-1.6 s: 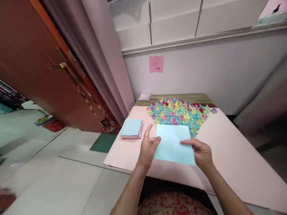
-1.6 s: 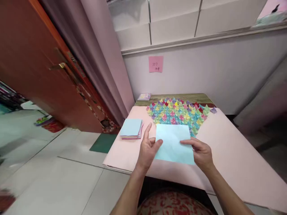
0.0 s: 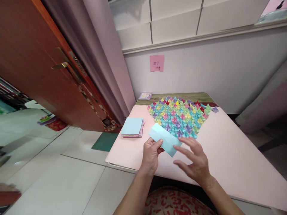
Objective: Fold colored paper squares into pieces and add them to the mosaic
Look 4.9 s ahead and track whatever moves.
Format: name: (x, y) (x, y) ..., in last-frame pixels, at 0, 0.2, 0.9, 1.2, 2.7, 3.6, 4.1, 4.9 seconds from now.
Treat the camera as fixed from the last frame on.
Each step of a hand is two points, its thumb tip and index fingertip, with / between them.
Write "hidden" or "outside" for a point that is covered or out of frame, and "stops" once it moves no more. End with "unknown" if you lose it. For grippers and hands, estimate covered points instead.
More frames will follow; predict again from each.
light blue origami paper: (165, 140) (165, 140) (166, 140) (166, 135) (173, 144) (183, 153) (161, 138) (158, 135)
left hand: (164, 139)/(163, 136) (165, 139)/(163, 136) (167, 141)/(165, 139) (169, 141)/(169, 138) (166, 139)/(167, 139) (180, 151)/(177, 153) (161, 140)/(159, 141) (157, 138)/(157, 138)
right hand: (176, 156)/(176, 146) (184, 141)/(181, 135) (178, 148)/(174, 146) (177, 145)/(178, 146) (177, 148)/(176, 151) (175, 147)/(177, 148) (187, 126)/(186, 128) (160, 137)/(160, 132)

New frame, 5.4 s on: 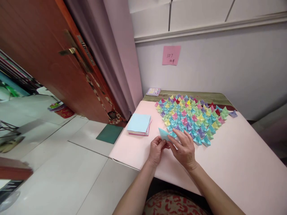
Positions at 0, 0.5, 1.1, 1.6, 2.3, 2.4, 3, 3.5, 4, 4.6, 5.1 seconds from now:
light blue origami paper: (165, 135) (169, 137) (170, 136) (170, 137) (170, 142) (171, 139) (179, 144) (182, 145) (181, 141) (181, 143) (184, 136)
left hand: (166, 141)/(166, 140) (168, 141)/(167, 140) (174, 146)/(171, 138) (171, 143)/(171, 146) (173, 143)/(172, 141) (173, 142)/(172, 139) (183, 147)/(182, 147) (185, 147)/(185, 148) (177, 144)/(181, 143) (185, 149)/(183, 147) (182, 142)/(183, 135)
right hand: (171, 142)/(167, 138) (169, 146)/(170, 140) (173, 142)/(172, 143) (171, 140)/(170, 134) (176, 140)/(176, 137) (180, 138)/(180, 132) (186, 145)/(186, 137) (190, 148)/(185, 147) (184, 156)/(178, 153) (185, 150)/(184, 141) (187, 141)/(186, 132)

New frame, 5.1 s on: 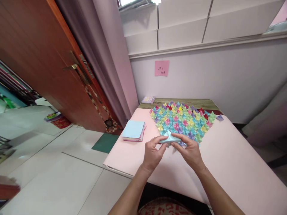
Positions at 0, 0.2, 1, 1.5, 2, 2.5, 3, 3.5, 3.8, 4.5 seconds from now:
light blue origami paper: (170, 139) (169, 128) (180, 121) (177, 114) (175, 114) (173, 116) (173, 117) (174, 117) (176, 117) (179, 118)
left hand: (167, 144)/(168, 137) (166, 130)/(169, 128) (178, 113)/(177, 120) (181, 117)/(174, 119) (179, 117)/(172, 117) (179, 117)/(170, 119) (180, 120)/(172, 121) (181, 118)/(175, 121) (181, 118)/(177, 121) (182, 121)/(179, 122)
right hand: (172, 142)/(172, 135) (173, 131)/(171, 128) (181, 117)/(180, 120) (184, 114)/(183, 110) (181, 116)/(180, 110) (181, 117)/(177, 113) (181, 117)/(177, 115) (181, 118)/(179, 118) (181, 117)/(179, 116) (182, 116)/(182, 115)

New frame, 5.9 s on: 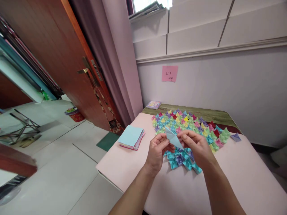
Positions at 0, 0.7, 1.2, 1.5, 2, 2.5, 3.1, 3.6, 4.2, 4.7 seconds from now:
light blue origami paper: (174, 139) (173, 144) (174, 145) (174, 143) (173, 142) (172, 141) (173, 141) (174, 145) (173, 145) (172, 138)
right hand: (180, 136)/(178, 138) (173, 140)/(172, 139) (174, 139)/(174, 138) (175, 137)/(173, 139) (175, 137)/(173, 141) (174, 140)/(174, 142) (177, 140)/(172, 140) (177, 142)/(172, 141) (175, 139)/(173, 137) (172, 137)/(173, 138)

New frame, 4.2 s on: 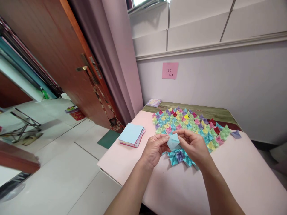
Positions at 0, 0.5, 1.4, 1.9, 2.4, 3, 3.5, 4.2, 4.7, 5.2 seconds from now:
light blue origami paper: (173, 142) (172, 135) (168, 134) (170, 135) (172, 136) (168, 133) (169, 131) (171, 132) (171, 133) (171, 138)
left hand: (170, 136)/(170, 138) (169, 134)/(167, 136) (174, 137)/(175, 138) (177, 138)/(177, 141) (177, 140)/(178, 140) (170, 134)/(172, 136) (171, 134)/(170, 135) (170, 136)/(168, 132) (171, 135)/(168, 132) (171, 138)/(174, 137)
right hand: (176, 136)/(173, 134) (172, 134)/(173, 136) (175, 136)/(171, 130) (172, 138)/(169, 134) (177, 141)/(168, 139) (174, 136)/(172, 127) (173, 136)/(174, 137) (176, 135)/(175, 132) (176, 134)/(176, 132) (173, 137)/(171, 137)

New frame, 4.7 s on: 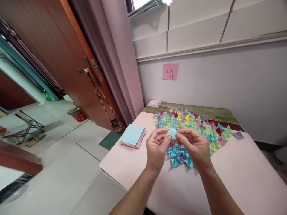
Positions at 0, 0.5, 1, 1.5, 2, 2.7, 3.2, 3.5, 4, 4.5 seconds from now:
left hand: (172, 136)/(169, 133) (173, 139)/(175, 138) (176, 140)/(171, 147) (173, 139)/(167, 139) (170, 137)/(166, 142) (173, 138)/(168, 137) (173, 139)/(169, 140) (172, 138)/(169, 141) (176, 141)/(176, 141) (173, 139)/(173, 143)
right hand: (177, 135)/(178, 133) (174, 138)/(173, 138) (174, 136)/(175, 137) (174, 135)/(175, 136) (171, 137)/(171, 136) (173, 138)/(173, 138) (172, 138)/(172, 135) (175, 138)/(170, 137) (175, 141)/(174, 132) (175, 139)/(172, 137)

